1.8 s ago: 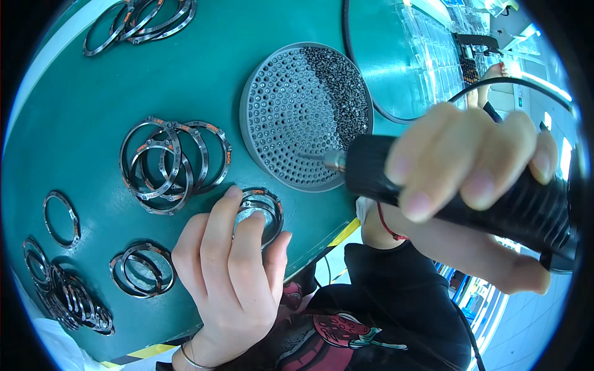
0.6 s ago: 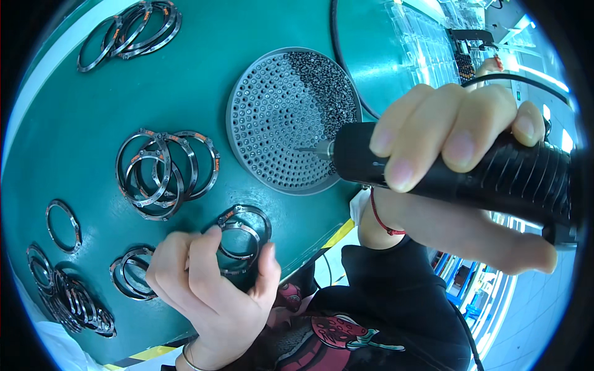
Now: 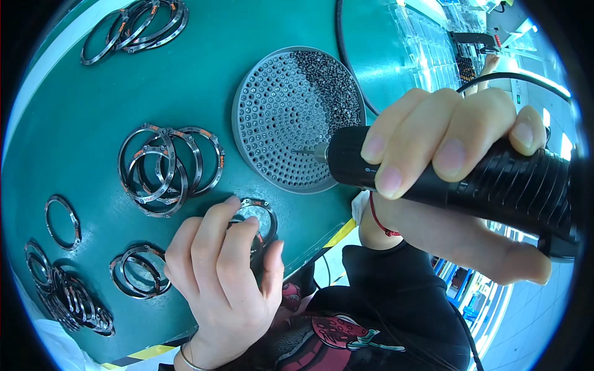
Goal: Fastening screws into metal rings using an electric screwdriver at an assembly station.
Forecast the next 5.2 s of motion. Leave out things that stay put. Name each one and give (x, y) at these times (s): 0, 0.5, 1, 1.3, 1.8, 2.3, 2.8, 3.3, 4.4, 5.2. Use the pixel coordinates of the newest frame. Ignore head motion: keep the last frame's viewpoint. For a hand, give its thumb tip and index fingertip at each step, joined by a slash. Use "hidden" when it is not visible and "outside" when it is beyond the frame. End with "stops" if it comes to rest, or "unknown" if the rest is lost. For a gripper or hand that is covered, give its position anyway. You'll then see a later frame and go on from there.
black electric screwdriver: (445, 178) (447, 219) (433, 259) (413, 222) (453, 169) (443, 214) (420, 245) (464, 155) (473, 155) (482, 156)
black metal ring with orange marks: (251, 225) (255, 218) (256, 218) (243, 217) (249, 222) (255, 217) (252, 218) (239, 199) (236, 192) (236, 192)
black metal ring with orange marks: (237, 249) (237, 249) (237, 249) (237, 249) (237, 249) (237, 249) (237, 249) (237, 249) (225, 196) (212, 209)
left hand: (268, 240)/(248, 217) (267, 243)/(257, 225) (271, 242)/(261, 228) (256, 242)/(244, 228) (251, 240)/(252, 234) (259, 241)/(259, 228) (262, 240)/(259, 224) (287, 258)/(224, 217) (256, 246)/(236, 224) (178, 363)/(183, 341)
right hand: (502, 309)/(536, 139) (511, 329)/(545, 200) outside/(522, 287) (494, 334)/(520, 158) (515, 297)/(539, 128) (507, 323)/(545, 199) (462, 339)/(528, 219) (541, 259)/(535, 125) (543, 250)/(545, 117) (535, 250)/(545, 105)

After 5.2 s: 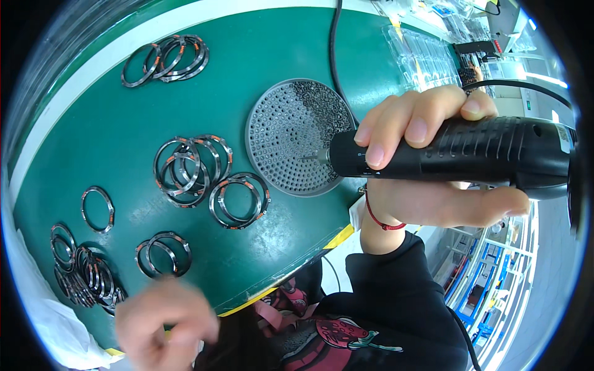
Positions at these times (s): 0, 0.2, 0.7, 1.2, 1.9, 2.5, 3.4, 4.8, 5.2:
black electric screwdriver: (445, 153) (448, 149) (436, 156) (434, 186) (401, 213) (387, 220) (413, 158) (423, 167) (426, 172)
black metal ring with orange marks: (244, 197) (253, 194) (262, 216) (256, 214) (259, 213) (262, 212) (257, 216) (267, 217) (270, 217)
black metal ring with orange marks: (235, 203) (244, 201) (257, 222) (254, 226) (255, 220) (258, 219) (251, 226) hidden hidden
left hand: (190, 326)/(197, 314) (231, 225)/(233, 204) (263, 237)/(258, 230) (275, 234)/(255, 224) (264, 236)/(259, 229) (268, 234)/(258, 232) (286, 239)/(274, 240) (277, 243)/(271, 232) (275, 240)/(277, 228)
right hand: (520, 237)/(490, 95) (515, 231)/(472, 91) (515, 268)/(477, 85) (511, 273)/(494, 146) (454, 344)/(455, 182) (431, 368)/(449, 191) (522, 170)/(433, 76) (499, 279)/(471, 111) (499, 287)/(481, 125)

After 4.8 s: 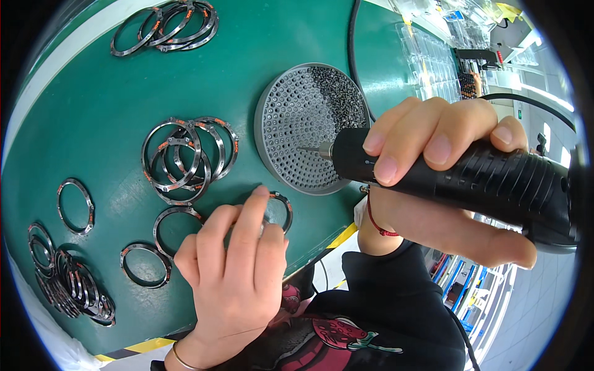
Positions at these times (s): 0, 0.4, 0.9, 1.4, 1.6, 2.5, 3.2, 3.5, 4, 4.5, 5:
black electric screwdriver: (450, 176) (451, 182) (428, 228) (415, 243) (451, 181) (444, 175) (426, 195) (424, 205) (440, 169) (437, 171) (429, 208)
black metal ring with orange marks: (265, 217) (268, 217) (269, 219) (265, 221) (260, 232) (258, 222) stops
left hand: (272, 244)/(268, 234) (270, 241)/(274, 228) (271, 246)/(273, 231) (269, 249)/(268, 230) (267, 258)/(261, 240) (272, 242)/(262, 207) (277, 238)/(257, 208) (276, 237)/(258, 211) (274, 239)/(253, 221) (270, 240)/(254, 215) (275, 237)/(252, 218)
right hand: (505, 289)/(517, 134) (505, 297)/(522, 148) (476, 359)/(502, 179) outside/(503, 180) (521, 269)/(512, 121) (497, 289)/(511, 132) (492, 295)/(492, 127) (492, 299)/(497, 134) (517, 271)/(518, 125) (499, 296)/(510, 131) (474, 291)/(486, 171)

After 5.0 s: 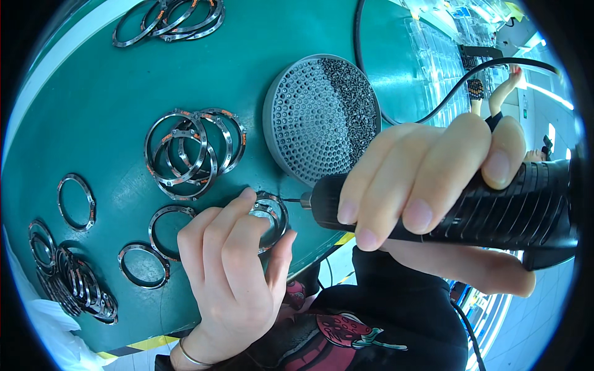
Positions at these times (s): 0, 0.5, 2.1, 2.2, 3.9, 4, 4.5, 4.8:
black electric screwdriver: (441, 206) (434, 219) (441, 198) (442, 200) (428, 225) (430, 227) (457, 170) (472, 153)
black metal ring with orange marks: (262, 219) (261, 219) (264, 217) (264, 217) (268, 216) (269, 216) (265, 219) (212, 191)
black metal ring with orange marks: (254, 228) (254, 228) (258, 227) (258, 227) (259, 225) (260, 225) (257, 228) (206, 204)
left hand: (283, 233)/(259, 214) (284, 235)/(259, 219) (282, 241)/(267, 236) (281, 241)/(268, 236) (273, 255)/(248, 233) (273, 255)/(248, 232) (269, 255)/(251, 236) (210, 240)/(186, 212)
right hand: (483, 291)/(500, 170) (469, 301)/(496, 185) (537, 250)/(510, 160) (537, 251)/(511, 159) (490, 336)/(517, 193) (490, 338)/(519, 194) (543, 243)/(530, 123) (537, 241)/(543, 128)

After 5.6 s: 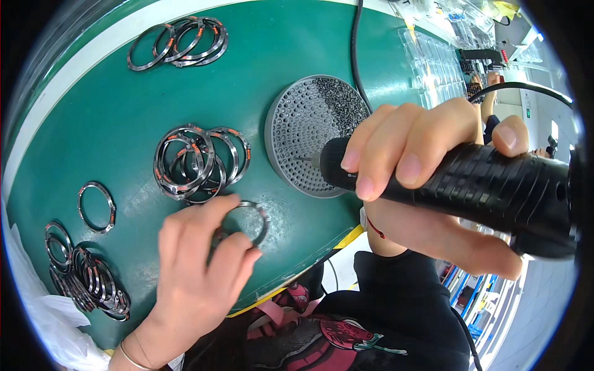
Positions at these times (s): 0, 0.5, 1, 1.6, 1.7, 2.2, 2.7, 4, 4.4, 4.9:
black electric screwdriver: (445, 184) (422, 219) (417, 225) (432, 175) (426, 175) (434, 189) (396, 228) (435, 196) (407, 207) (429, 201)
black metal ring with orange marks: (242, 225) (272, 218) (274, 219) (267, 220) (267, 222) (264, 212) (263, 216) (267, 212) stops
left hand: (245, 255)/(238, 239) (270, 247)/(259, 232) (271, 247)/(256, 232) (280, 252)/(265, 227) (274, 252)/(266, 229) (261, 235)/(259, 217) (264, 239)/(261, 214) (266, 244)/(267, 228) (260, 243)/(266, 231) (269, 241)/(264, 230)
right hand: (490, 305)/(532, 126) (484, 316)/(517, 163) (472, 343)/(524, 177) (511, 290)/(518, 131) (499, 297)/(512, 129) (512, 292)/(521, 155) (465, 344)/(493, 189) (504, 294)/(519, 166) (471, 322)/(481, 165) (506, 295)/(512, 136)

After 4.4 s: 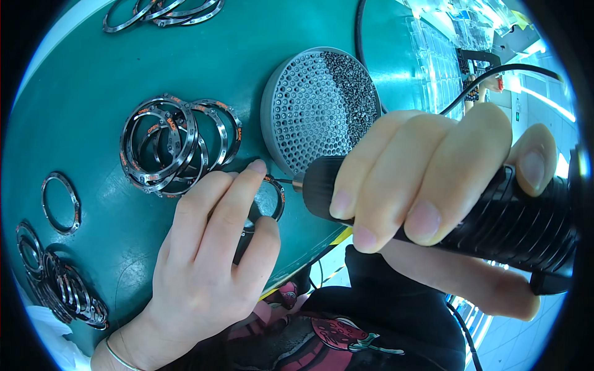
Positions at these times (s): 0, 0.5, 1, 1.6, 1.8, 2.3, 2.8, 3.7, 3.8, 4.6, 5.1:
black electric screwdriver: (436, 209) (451, 200) (448, 184) (443, 186) (458, 188) (444, 228) (470, 175) (466, 207) (467, 217) (452, 248) (469, 168)
black metal ring with orange marks: (257, 202) (259, 205) (254, 203) (248, 203) (254, 201) (255, 203) (178, 166) (132, 134) stops
black metal ring with orange marks: hidden hidden hidden hidden hidden hidden (212, 258) (257, 201) stops
left hand: (247, 239)/(254, 227) (257, 238)/(252, 227) (258, 235)/(242, 226) (255, 236)/(241, 224) (260, 236)/(246, 223) (262, 236)/(248, 223) (179, 204)/(162, 217) (267, 231)/(243, 196) (266, 229)/(235, 195) (270, 229)/(232, 201) (258, 237)/(253, 217)
right hand: (486, 327)/(543, 177) (515, 299)/(551, 146) (491, 276)/(526, 128) (498, 292)/(549, 154) (516, 295)/(552, 169) (487, 329)/(549, 195) (515, 265)/(525, 146) (504, 301)/(543, 175) (495, 313)/(542, 209) (476, 345)/(539, 212) (505, 282)/(543, 139)

